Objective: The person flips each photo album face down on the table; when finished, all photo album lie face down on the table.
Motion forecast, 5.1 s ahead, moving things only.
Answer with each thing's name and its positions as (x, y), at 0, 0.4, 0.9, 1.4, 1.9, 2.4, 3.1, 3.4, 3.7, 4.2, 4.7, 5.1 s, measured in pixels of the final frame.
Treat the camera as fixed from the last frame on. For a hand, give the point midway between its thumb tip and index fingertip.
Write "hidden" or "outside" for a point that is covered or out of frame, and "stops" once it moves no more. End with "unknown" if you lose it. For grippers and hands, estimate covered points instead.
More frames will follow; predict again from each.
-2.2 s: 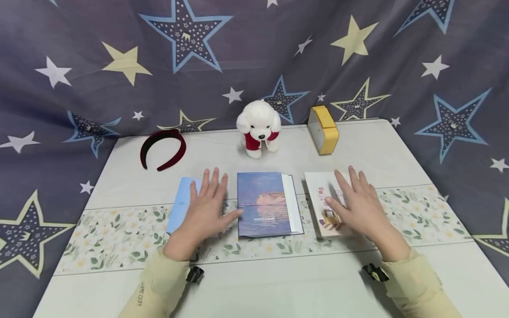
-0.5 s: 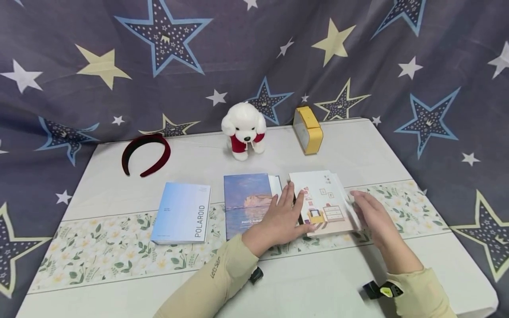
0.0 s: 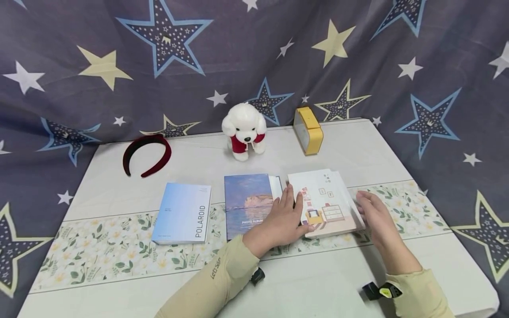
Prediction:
white illustrated photo album: (323, 202) (323, 202) (323, 201) (319, 198) (311, 196) (309, 193) (315, 195) (318, 198) (320, 197) stops
left hand: (302, 209) (302, 209) (301, 209) (307, 204) (305, 196) (308, 192) (302, 199) (304, 212) (298, 213) (264, 211) (251, 214) (248, 213)
right hand: (355, 191) (354, 190) (352, 188) (331, 200) (315, 205) (310, 207) (308, 215) (312, 219) (314, 219) (284, 208) (279, 199) (281, 197)

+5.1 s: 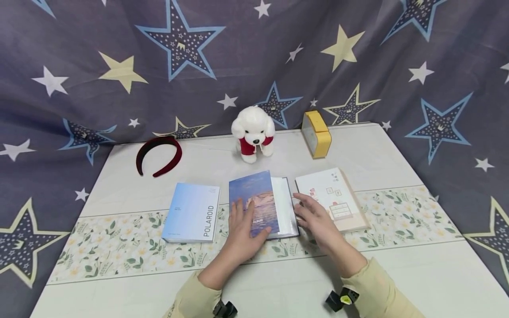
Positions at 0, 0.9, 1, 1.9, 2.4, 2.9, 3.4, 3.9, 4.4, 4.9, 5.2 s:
dark blue seascape photo album: (262, 206) (259, 202) (258, 201) (255, 196) (253, 197) (257, 198) (258, 203) (262, 203) stops
left hand: (256, 213) (250, 209) (251, 208) (249, 195) (245, 195) (237, 200) (238, 210) (246, 213) (241, 216) (189, 206) (183, 209)
right hand: (289, 199) (277, 201) (275, 202) (257, 210) (252, 215) (263, 208) (269, 208) (272, 212) (256, 217) (228, 222) (216, 224)

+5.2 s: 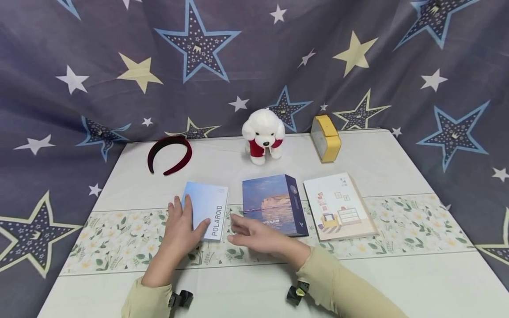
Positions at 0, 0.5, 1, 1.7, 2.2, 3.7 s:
light blue Polaroid photo album: (202, 212) (203, 211) (204, 212) (212, 207) stops
left hand: (193, 207) (194, 209) (194, 208) (200, 207) (206, 206) (192, 203)
right hand: (225, 224) (218, 220) (225, 215) (222, 212) (222, 213) (219, 222)

